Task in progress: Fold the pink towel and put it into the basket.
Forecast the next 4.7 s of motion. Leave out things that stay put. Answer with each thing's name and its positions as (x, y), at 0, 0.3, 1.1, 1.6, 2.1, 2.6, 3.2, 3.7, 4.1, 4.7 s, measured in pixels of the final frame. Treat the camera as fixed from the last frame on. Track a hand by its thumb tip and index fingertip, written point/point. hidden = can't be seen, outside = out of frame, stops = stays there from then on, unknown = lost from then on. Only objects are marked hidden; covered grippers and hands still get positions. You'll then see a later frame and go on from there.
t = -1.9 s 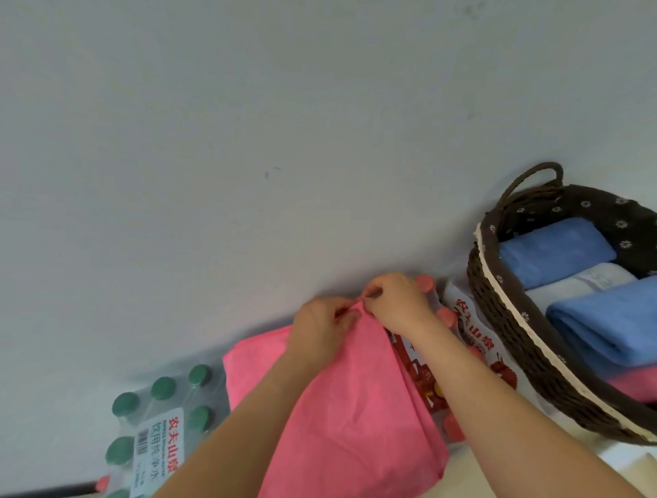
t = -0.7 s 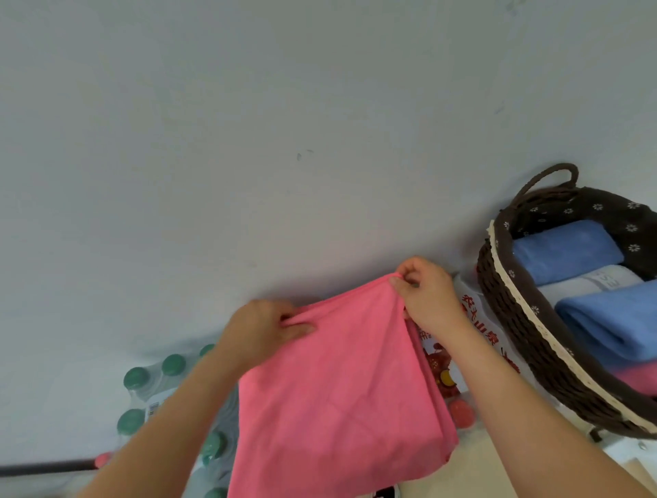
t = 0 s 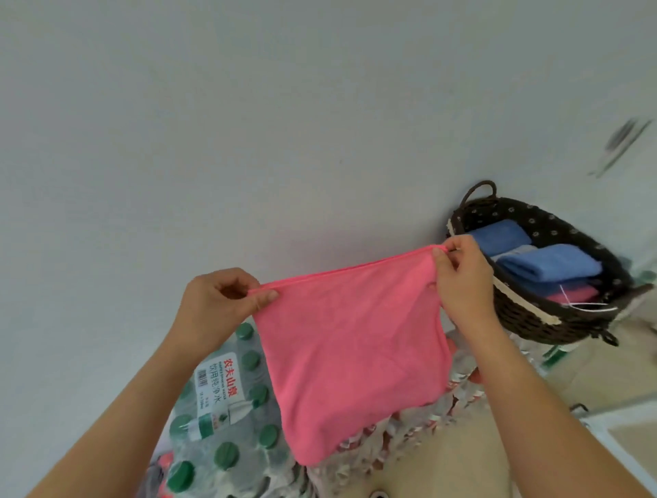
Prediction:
bright pink towel: (352, 349) (443, 332) (324, 375) (301, 388) (312, 394) (320, 387) (329, 410) (304, 410) (281, 442) (282, 392)
left hand: (278, 293)/(263, 297) (350, 350)/(345, 347) outside/(287, 482) outside/(270, 443) outside/(275, 462) (257, 468)/(276, 463) outside (213, 486)/(231, 470) outside (195, 381)/(201, 395)
right hand: (437, 248)/(438, 248) (547, 192)/(546, 190) (240, 323)/(244, 322) (346, 329)/(343, 318) (403, 406)/(408, 402) (417, 430)/(411, 422) (448, 415)/(447, 405) (438, 448)/(427, 417) (408, 450)/(403, 449) (352, 323)/(361, 334)

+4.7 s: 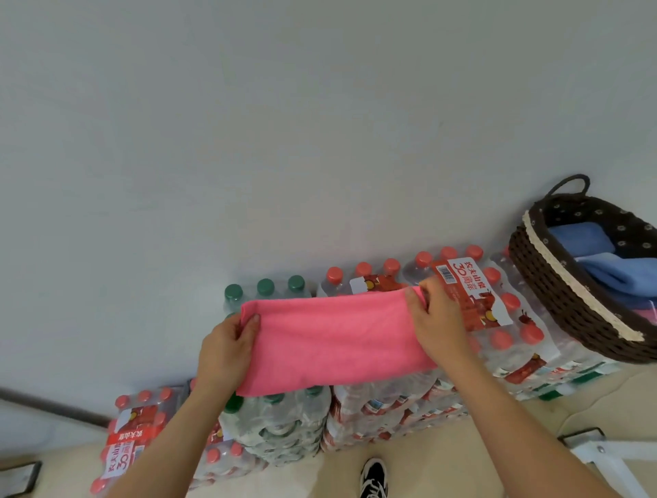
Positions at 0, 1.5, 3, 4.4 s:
bright pink towel: (334, 340) (327, 298) (324, 328) (333, 318)
left hand: (252, 316)/(256, 331) (248, 289)/(257, 281) (397, 358)/(394, 347) (260, 328)/(244, 320)
right hand: (410, 288)/(417, 300) (396, 274)/(386, 273) (396, 283)/(394, 286) (290, 329)/(306, 292)

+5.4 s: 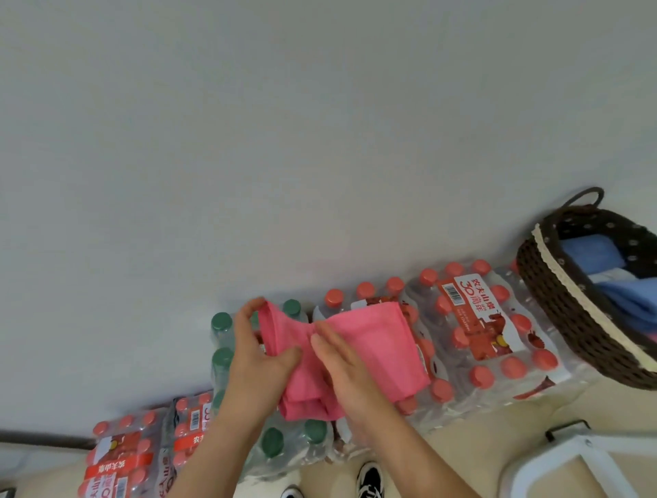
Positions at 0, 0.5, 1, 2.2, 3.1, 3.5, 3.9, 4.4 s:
bright pink towel: (349, 354) (369, 356) (397, 386) (406, 323) (393, 339) (394, 331) (390, 330) (389, 325)
left hand: (296, 346)/(269, 299) (352, 323)/(357, 304) (381, 362)/(360, 367) (365, 306)/(373, 298) (375, 376)/(380, 358) (369, 319)/(359, 340) (370, 316)/(347, 316) (362, 334)/(366, 303)
right hand: (304, 335)/(309, 319) (400, 342)/(389, 324) (402, 339)/(397, 332) (430, 304)/(412, 292) (419, 369)/(405, 353) (415, 316)/(411, 316) (410, 314)/(416, 313) (416, 325)/(403, 311)

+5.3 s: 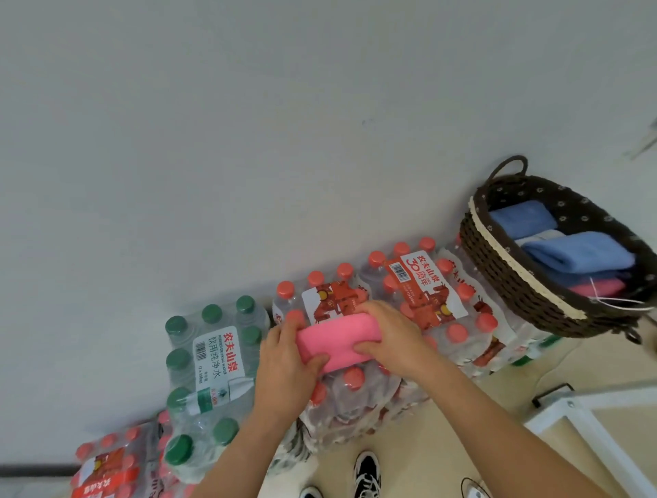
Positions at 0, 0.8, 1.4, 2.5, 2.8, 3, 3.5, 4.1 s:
bright pink towel: (339, 341) (422, 275) (553, 214) (540, 211) (541, 211) (545, 213) (558, 215) (563, 192)
left hand: (325, 358)/(308, 321) (382, 284)/(364, 236) (533, 214)/(536, 194) (563, 258)/(528, 222) (576, 242)/(540, 222) (567, 248)/(540, 233) (534, 206)/(536, 190) (525, 204)/(542, 184)
right hand: (352, 347)/(353, 311) (457, 275)/(452, 245) (565, 210)/(561, 190) (561, 256)/(553, 236) (571, 245)/(555, 218) (589, 227)/(574, 208) (594, 218)/(584, 208) (588, 209)/(571, 179)

